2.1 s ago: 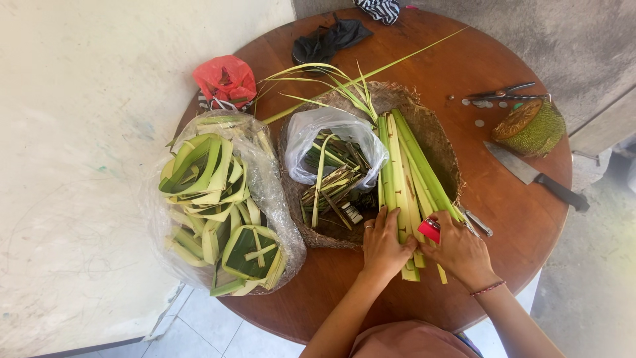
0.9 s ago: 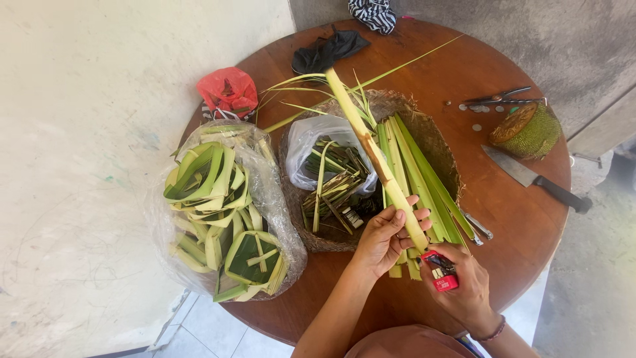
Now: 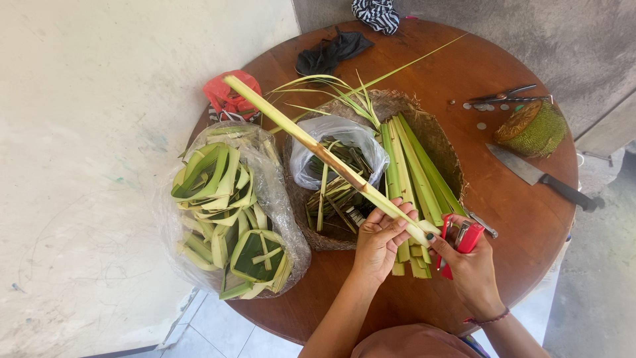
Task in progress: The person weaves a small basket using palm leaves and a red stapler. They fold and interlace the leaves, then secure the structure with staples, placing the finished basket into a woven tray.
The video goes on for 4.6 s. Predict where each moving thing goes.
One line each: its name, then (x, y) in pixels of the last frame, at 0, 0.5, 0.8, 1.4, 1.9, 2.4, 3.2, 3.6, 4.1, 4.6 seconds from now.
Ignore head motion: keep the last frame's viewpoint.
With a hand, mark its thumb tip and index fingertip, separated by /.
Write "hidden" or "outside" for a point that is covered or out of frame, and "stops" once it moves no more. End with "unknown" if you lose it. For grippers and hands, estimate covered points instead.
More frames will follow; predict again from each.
red stapler: (462, 240) (461, 229) (461, 225) (444, 226) (422, 256) (417, 255) (432, 231) (439, 231) (427, 243) (421, 237)
pale palm leaf strip with a brown streak: (331, 159) (332, 182) (341, 179) (358, 153) (382, 155) (412, 162) (337, 210) (362, 217) (371, 212) (383, 217)
left hand: (402, 220)/(399, 201) (401, 215)/(405, 215) (409, 229)/(411, 225) (403, 239)/(400, 228) (399, 243)/(397, 227) (396, 251)/(397, 229) (381, 227)/(388, 226) (386, 228)/(392, 230) (392, 236)/(392, 229) (404, 249)/(398, 236)
right hand: (435, 237)/(443, 220) (433, 229)/(449, 213) (434, 229)/(448, 206) (421, 238)/(433, 212) (412, 268)/(410, 234) (409, 263)/(409, 242) (416, 243)/(430, 223) (418, 242)/(435, 219) (418, 252)/(424, 223) (411, 250)/(423, 215)

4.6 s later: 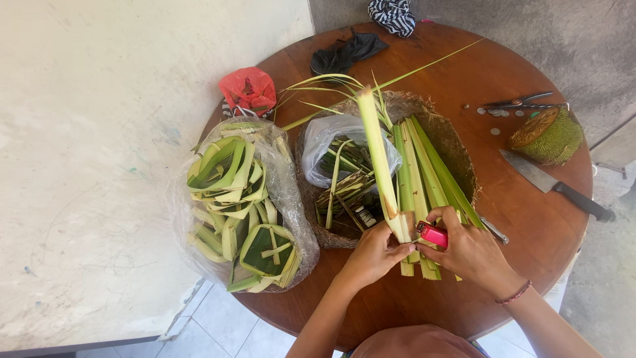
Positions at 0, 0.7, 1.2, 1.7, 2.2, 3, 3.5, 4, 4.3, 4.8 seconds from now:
red stapler: (432, 235) (428, 249) (424, 248) (434, 227) (440, 231) (428, 238) (424, 224) (424, 250) (427, 240) (439, 221)
pale palm leaf strip with a brown streak: (395, 214) (398, 214) (402, 213) (393, 224) (394, 235) (394, 224) (399, 229) (416, 221) (407, 221) (405, 219)
left hand: (415, 245)/(409, 233) (405, 243)/(403, 230) (403, 240)/(395, 216) (399, 243)/(386, 209) (386, 226)/(395, 233) (399, 236)/(397, 230) (402, 248)/(400, 234) (402, 250)/(402, 238) (402, 249)/(393, 223) (408, 244)/(392, 211)
right hand: (421, 248)/(435, 213) (429, 263)/(416, 228) (412, 257)/(413, 227) (420, 243)/(423, 227) (425, 244)/(429, 216) (419, 249)/(415, 222) (427, 229)/(417, 210) (422, 259)/(415, 239) (417, 248)/(410, 227) (421, 233)/(429, 214)

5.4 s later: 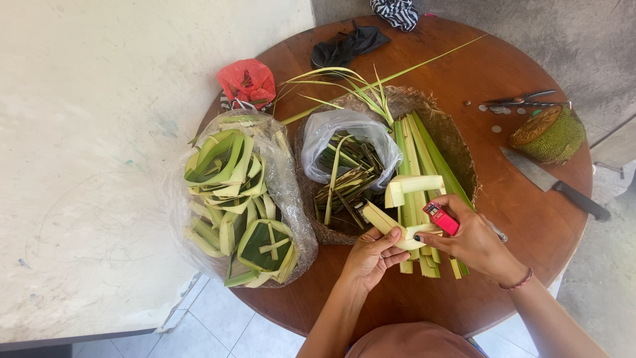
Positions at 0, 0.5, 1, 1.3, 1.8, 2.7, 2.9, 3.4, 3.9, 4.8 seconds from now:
red stapler: (441, 219) (426, 233) (430, 226) (431, 255) (425, 257) (462, 201) (449, 213) (424, 230) (418, 235) (387, 153)
pale palm leaf strip with a brown streak: (405, 211) (403, 217) (408, 215) (411, 218) (417, 223) (412, 237) (411, 247) (405, 255) (412, 256) (437, 239)
left hand: (394, 230)/(400, 231) (402, 244)/(403, 234) (408, 251)/(407, 233) (406, 249)/(406, 223) (404, 255)/(404, 235) (376, 220)/(362, 194) (382, 226)/(387, 205) (396, 231)/(394, 215) (394, 222)/(396, 215) (413, 218)/(407, 203)
right hand: (419, 237)/(434, 206) (415, 250)/(420, 216) (411, 240)/(415, 221) (430, 270)/(413, 228) (420, 273)/(415, 251) (437, 211)/(445, 186) (430, 227)/(432, 200) (420, 240)/(412, 210) (409, 247)/(411, 214) (378, 161)/(381, 160)

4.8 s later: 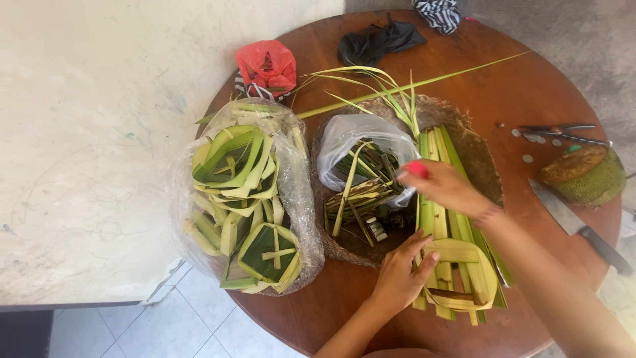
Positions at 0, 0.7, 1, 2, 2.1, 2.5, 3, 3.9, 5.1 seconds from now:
red stapler: (414, 171) (367, 155) (394, 155) (402, 168) (397, 183) (399, 215) (413, 194) (376, 206) (413, 196)
dark green banana leaf square: hidden hidden hidden (372, 185) (371, 188) (370, 189) (359, 181) (360, 191) (382, 200)
left hand: (438, 253)/(431, 232) (388, 231)/(388, 222) (375, 204)/(378, 200) (369, 189)/(367, 181) (371, 191)/(371, 188) (361, 188)/(365, 188) (352, 183)/(357, 187) (359, 190)/(364, 187) (385, 202)/(378, 203)
right hand: (405, 179)/(406, 176) (370, 169)/(371, 152) (373, 148)/(376, 151) (384, 184)/(384, 160) (386, 193)/(378, 171) (402, 219)/(382, 195) (399, 198)/(396, 178) (383, 209)/(363, 190) (394, 193)/(390, 177)

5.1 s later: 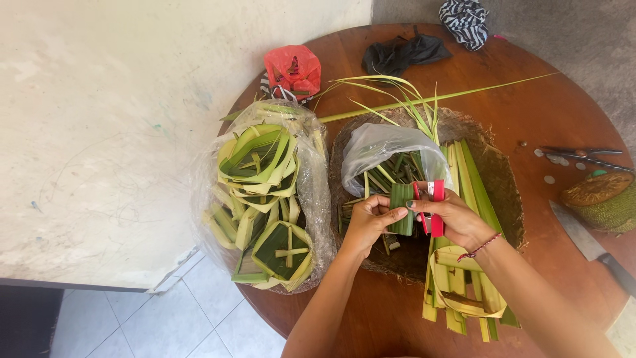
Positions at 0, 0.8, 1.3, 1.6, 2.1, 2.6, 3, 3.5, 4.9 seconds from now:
red stapler: (432, 207) (423, 185) (411, 178) (421, 181) (424, 237) (408, 197) (386, 179) (413, 189) (431, 229)
dark green banana leaf square: (401, 209) (396, 200) (379, 194) (385, 198) (388, 240) (375, 252) (367, 255) (378, 236) (378, 253)
dark green banana leaf piece: hidden hidden hidden hidden hidden hidden hidden (391, 188) (402, 243)
left hand: (404, 210)/(396, 211) (394, 206)/(388, 205) (375, 199)/(369, 195) (372, 196)/(366, 196) (377, 226)/(373, 226) (379, 246)/(385, 224) (370, 248)/(379, 230) (380, 229)/(389, 211) (397, 246)/(395, 238)
right hand: (414, 203)/(410, 186) (398, 197)/(404, 186) (386, 191)/(394, 181) (395, 191)/(403, 184) (408, 243)/(405, 236) (394, 209)/(397, 201) (387, 192)/(389, 178) (409, 202)/(411, 196) (405, 241)/(411, 225)

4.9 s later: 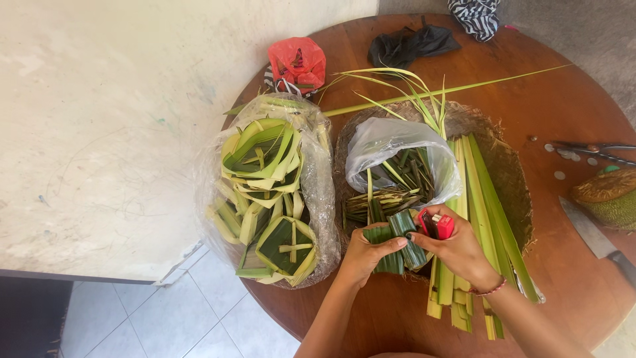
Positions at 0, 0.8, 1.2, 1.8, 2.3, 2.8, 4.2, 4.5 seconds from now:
red stapler: (438, 225) (447, 229) (453, 254) (474, 243) (468, 233) (509, 259) (520, 268) (502, 261)
dark green banana leaf square: (384, 249) (384, 247) (389, 264) (400, 247) (397, 242) (397, 215) (414, 259) (422, 280)
dark green banana leaf piece: (408, 239) (410, 241) (419, 260) (432, 252) (429, 256) (445, 233) (459, 276) (454, 287)
left hand: (403, 241)/(401, 233) (402, 239)/(394, 236) (405, 252)/(396, 248) (420, 236)/(417, 229) (421, 228)/(417, 224) (409, 194)/(408, 194) (422, 248)/(412, 236) (435, 269)/(440, 257)
right hand: (412, 236)/(418, 220) (420, 237)/(428, 223) (428, 256)/(436, 245) (444, 248)/(454, 237) (437, 235)/(449, 220) (469, 238)/(489, 232) (476, 260)/(492, 243) (462, 266)/(473, 246)

